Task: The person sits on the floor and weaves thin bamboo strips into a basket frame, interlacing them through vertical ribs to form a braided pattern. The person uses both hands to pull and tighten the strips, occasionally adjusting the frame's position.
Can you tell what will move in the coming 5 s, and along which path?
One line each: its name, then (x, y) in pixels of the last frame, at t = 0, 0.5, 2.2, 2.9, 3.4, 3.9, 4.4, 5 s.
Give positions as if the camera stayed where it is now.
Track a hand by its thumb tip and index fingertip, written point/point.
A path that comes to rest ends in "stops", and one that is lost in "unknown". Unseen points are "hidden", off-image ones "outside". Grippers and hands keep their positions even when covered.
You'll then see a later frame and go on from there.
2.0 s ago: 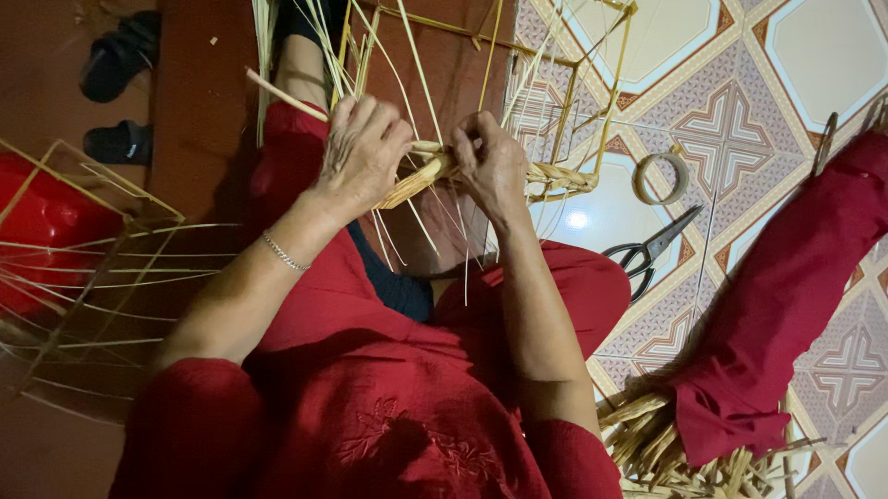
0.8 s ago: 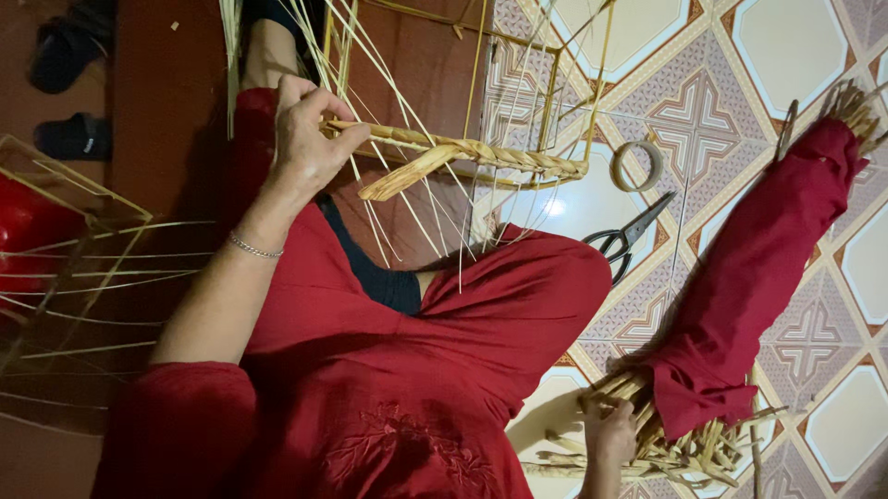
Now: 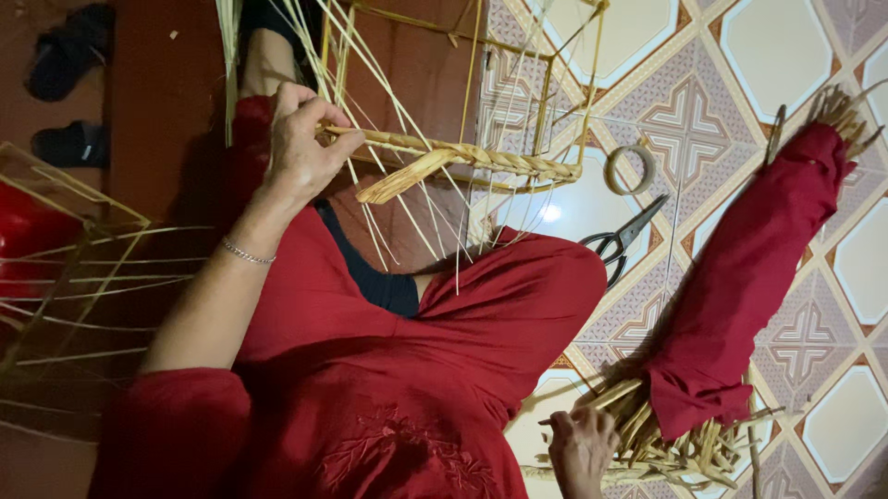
long flat dried weaving strip: hidden hidden (437, 56) (203, 195) (218, 207) (228, 197) (229, 203) (222, 195)
left hand: (358, 136)/(339, 127) (354, 133)/(339, 121) (127, 45)/(141, 46) (385, 130)/(383, 115) (406, 124)/(401, 112) (417, 133)/(414, 135) (428, 148)/(423, 148) (419, 171)/(416, 144)
right hand: (558, 411)/(559, 409) (502, 421)/(504, 421) (440, 134)/(444, 135) (422, 136)/(427, 131) (440, 147)/(442, 143) (445, 154)/(447, 147) (446, 158)/(444, 150) (443, 130)/(451, 111)

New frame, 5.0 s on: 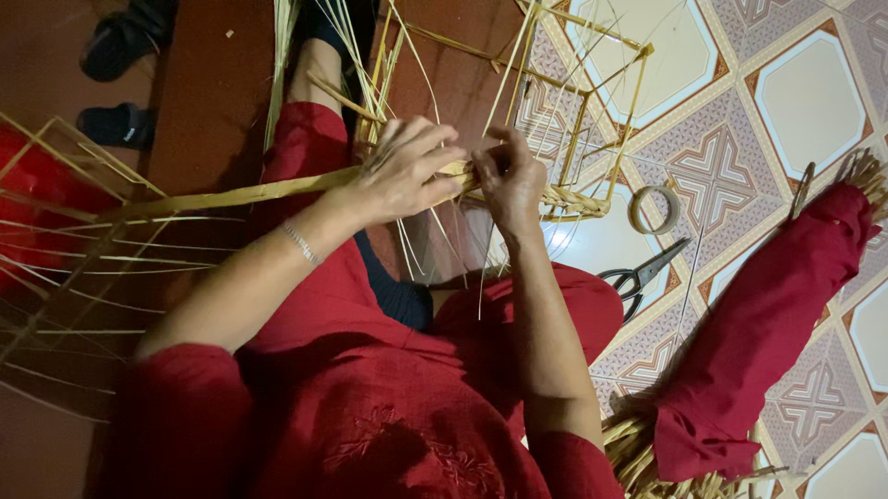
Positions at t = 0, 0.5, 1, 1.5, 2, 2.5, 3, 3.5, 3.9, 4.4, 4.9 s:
long flat dried weaving strip: (264, 193) (260, 197) (262, 209) (243, 230) (240, 226) (237, 234) (244, 239) (244, 175) (283, 62) (357, 12) (324, 29)
left hand: (455, 190)/(455, 164) (420, 152)/(421, 139) (426, 135)/(434, 137) (440, 163)/(441, 164) (411, 162)/(406, 156) (408, 159)/(398, 156) (405, 221)/(403, 176) (399, 164)/(402, 154) (413, 185)/(410, 158) (403, 145)/(407, 138) (397, 137)/(394, 123)
right hand: (481, 153)/(491, 136) (462, 172)/(459, 149) (467, 163)/(471, 153) (456, 168)/(453, 163) (448, 153)/(458, 155) (452, 148)/(462, 152) (443, 157)/(443, 129) (430, 181)/(430, 156) (440, 166)/(444, 155) (443, 160)/(453, 160) (440, 161)/(445, 155)

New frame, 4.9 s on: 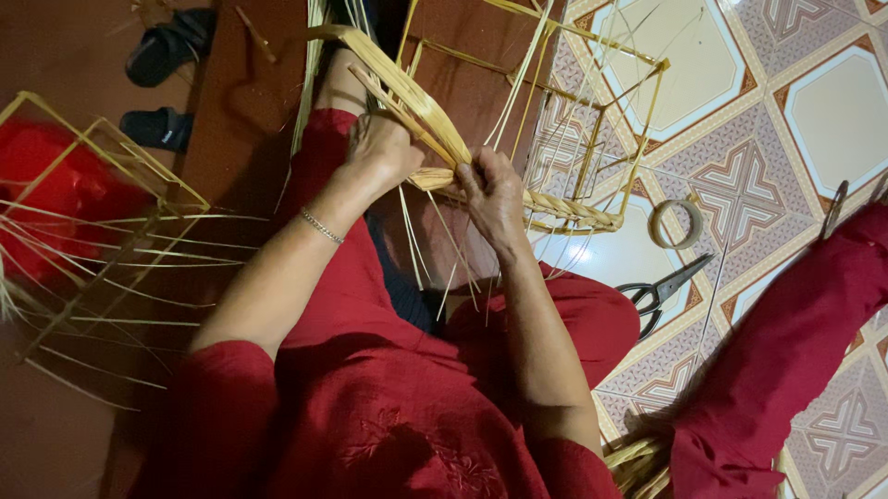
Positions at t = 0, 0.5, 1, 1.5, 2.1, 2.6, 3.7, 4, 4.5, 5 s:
long flat dried weaving strip: (354, 39) (362, 75) (310, 120) (307, 117) (293, 216) (284, 209) (273, 218) (271, 230) (342, 216) (337, 231)
left hand: (419, 143)/(416, 130) (408, 143)/(421, 158) (442, 124)/(441, 109) (415, 164)/(411, 154) (411, 190)/(409, 169) (422, 192)/(414, 177) (414, 141)/(404, 148) (415, 158)/(409, 166) (432, 149)/(428, 141) (414, 163)/(441, 145)
right hand: (460, 168)/(464, 162) (461, 160)/(467, 158) (448, 160)/(454, 158) (443, 157)/(454, 158) (454, 156)/(464, 160) (432, 169)/(440, 141) (438, 171)/(443, 158) (434, 163)/(442, 160) (432, 172)/(427, 164) (429, 168)/(433, 165)

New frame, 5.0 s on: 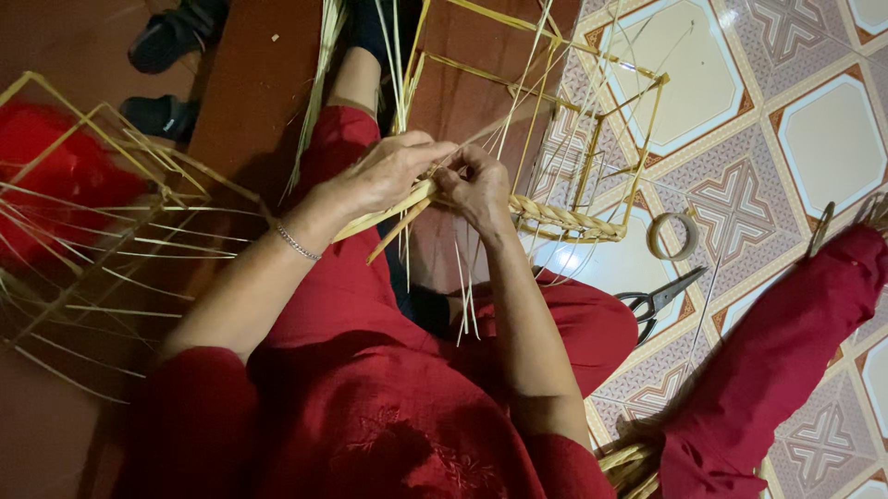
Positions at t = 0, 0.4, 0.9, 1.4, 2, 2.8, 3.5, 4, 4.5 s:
left hand: (427, 164)/(455, 149) (427, 155)/(443, 123) (429, 163)/(423, 166) (424, 165)/(420, 166) (429, 167)/(430, 166) (425, 165)/(422, 168) (427, 157)/(428, 157) stops
right hand: (441, 170)/(444, 168) (437, 172)/(441, 173) (439, 170)/(447, 169) (445, 159)/(452, 162) (629, 235)/(635, 228) (491, 235)/(477, 220) (487, 197)/(474, 187) (473, 197)/(464, 189) (646, 430)/(648, 431)

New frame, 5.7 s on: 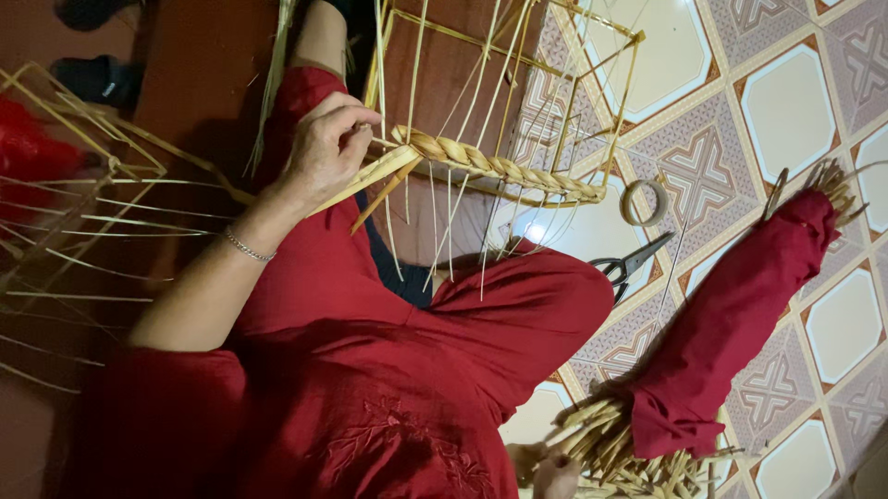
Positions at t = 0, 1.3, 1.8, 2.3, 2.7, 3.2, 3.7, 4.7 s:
long flat dried weaving strip: (316, 208) (295, 206) stops
long flat dried weaving strip: hidden hidden (168, 358) (369, 238) (468, 207) (507, 240) (516, 246) (591, 161)
left hand: (364, 127)/(373, 118) (216, 362)/(210, 371) (181, 317)/(178, 332) (367, 239)/(364, 229) (459, 217)/(448, 219) (496, 244)/(485, 268) (416, 290)/(396, 316) (381, 213)/(377, 162)
right hand: (553, 439)/(558, 449) (519, 438)/(523, 439) (558, 413)/(562, 409) (440, 247)/(427, 228) (491, 196)/(476, 188) (645, 139)/(635, 155) (823, 124)/(800, 140) (800, 151)/(785, 149)

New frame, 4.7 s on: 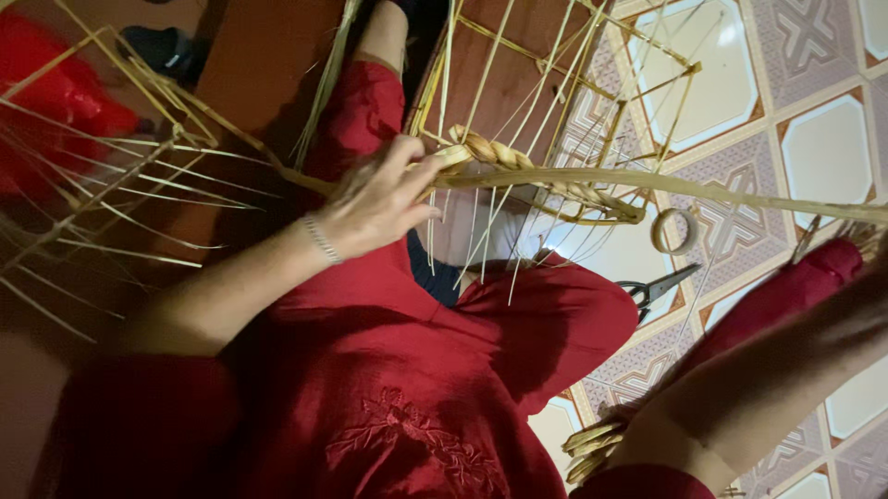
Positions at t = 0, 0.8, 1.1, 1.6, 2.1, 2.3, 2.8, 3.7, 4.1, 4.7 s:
long flat dried weaving strip: (316, 184) (316, 184) (316, 184) (316, 184) (316, 184) (316, 184) (316, 184) (305, 116) (409, 64) (428, 39)
long flat dried weaving strip: (638, 182) (314, 109) (307, 125) (305, 117) (315, 119) (317, 114) (324, 112) (321, 107) stops
left hand: (432, 207)/(437, 157) (411, 121)/(421, 91) (435, 137)/(443, 121) (438, 117)/(436, 105) (467, 141)/(458, 133) (456, 139)/(452, 143) (454, 142)/(450, 144) (418, 139)/(428, 124) (432, 138)/(432, 137) (452, 140)/(438, 141)
right hand: (844, 197)/(830, 194) (483, 153)/(492, 150) (481, 148)/(484, 133) (470, 138)/(478, 134) (473, 161)/(477, 152) (477, 151)/(484, 148) (480, 130)/(498, 101) (446, 160)/(449, 129) (451, 148)/(461, 138) (459, 144)/(468, 139)

